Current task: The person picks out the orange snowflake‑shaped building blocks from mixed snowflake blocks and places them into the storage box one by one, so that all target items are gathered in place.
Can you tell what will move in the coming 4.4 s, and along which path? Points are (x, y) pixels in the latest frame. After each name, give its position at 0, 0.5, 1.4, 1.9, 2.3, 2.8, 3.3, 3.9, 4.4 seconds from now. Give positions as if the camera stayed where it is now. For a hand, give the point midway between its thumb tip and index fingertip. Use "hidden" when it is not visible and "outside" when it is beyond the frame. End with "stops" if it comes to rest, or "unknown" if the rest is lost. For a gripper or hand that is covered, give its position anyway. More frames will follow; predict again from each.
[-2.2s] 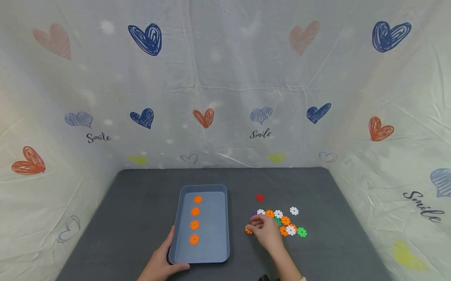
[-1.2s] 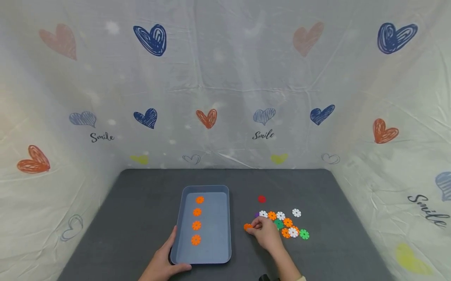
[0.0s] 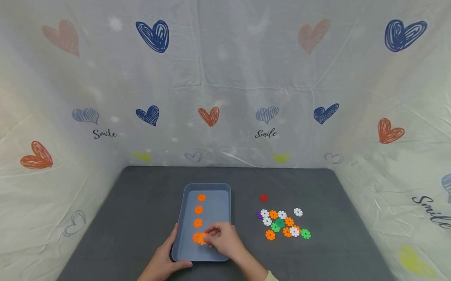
orange snowflake block: (203, 239) (195, 250) (196, 254) stops
right hand: (202, 237) (194, 250) (197, 244) (215, 226) (239, 221) (267, 220) (291, 221) (297, 227) (294, 232)

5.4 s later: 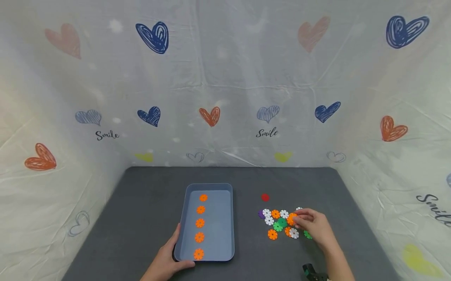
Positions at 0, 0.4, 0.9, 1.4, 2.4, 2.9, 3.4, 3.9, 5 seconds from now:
orange snowflake block: (293, 219) (280, 212) (257, 202) (235, 199) (213, 195) (214, 196) stops
right hand: (292, 216) (279, 209) (256, 201) (235, 198) (212, 194) (214, 195) (216, 195) (215, 194) (213, 191)

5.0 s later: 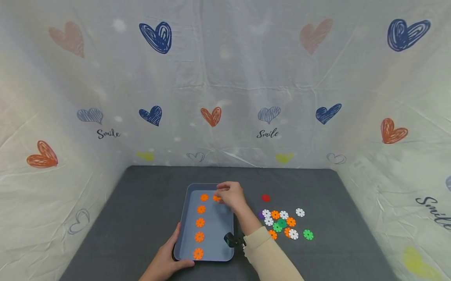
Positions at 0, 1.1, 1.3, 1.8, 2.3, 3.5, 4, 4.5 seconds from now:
orange snowflake block: (291, 222) (291, 222) (291, 222) (291, 222) (290, 222) (279, 209) (252, 206) (233, 203)
right hand: (213, 191) (253, 197) (263, 200) (287, 214) (292, 220) (279, 209) (252, 204) (233, 202)

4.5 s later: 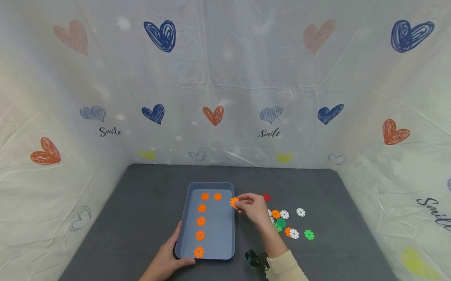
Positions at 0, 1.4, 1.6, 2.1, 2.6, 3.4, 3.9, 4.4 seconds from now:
orange snowflake block: (235, 202) (217, 208) stops
right hand: (234, 201) (218, 207) (219, 207) (218, 205) (222, 200) (258, 205) (272, 211) (275, 213)

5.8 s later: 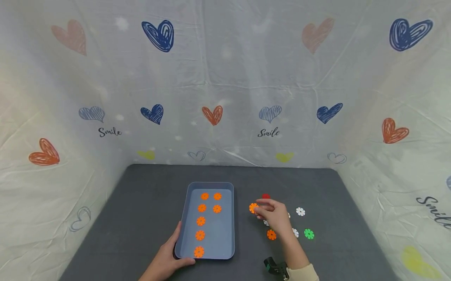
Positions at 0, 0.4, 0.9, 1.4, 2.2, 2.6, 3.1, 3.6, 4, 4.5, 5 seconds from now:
orange snowflake block: (254, 208) (233, 209) (218, 214) (212, 219) (215, 222) stops
right hand: (253, 205) (232, 208) (217, 212) (212, 217) (214, 217) (223, 211) (249, 211) (273, 225) (286, 242) (293, 236) (288, 234)

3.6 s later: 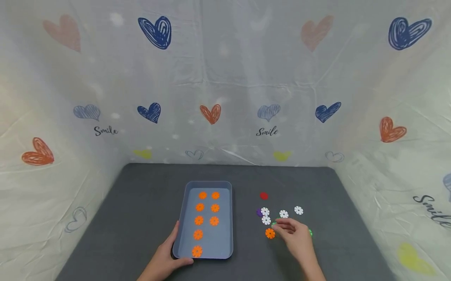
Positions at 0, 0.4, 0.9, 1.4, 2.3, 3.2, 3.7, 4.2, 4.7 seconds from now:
orange snowflake block: (287, 230) (287, 230) (287, 230) (287, 230) (284, 232) (241, 225) (223, 226) (213, 233) (213, 235)
right hand: (272, 224) (285, 241) (291, 234) (286, 233) (283, 233) (240, 224) (221, 225) (212, 233) (212, 235)

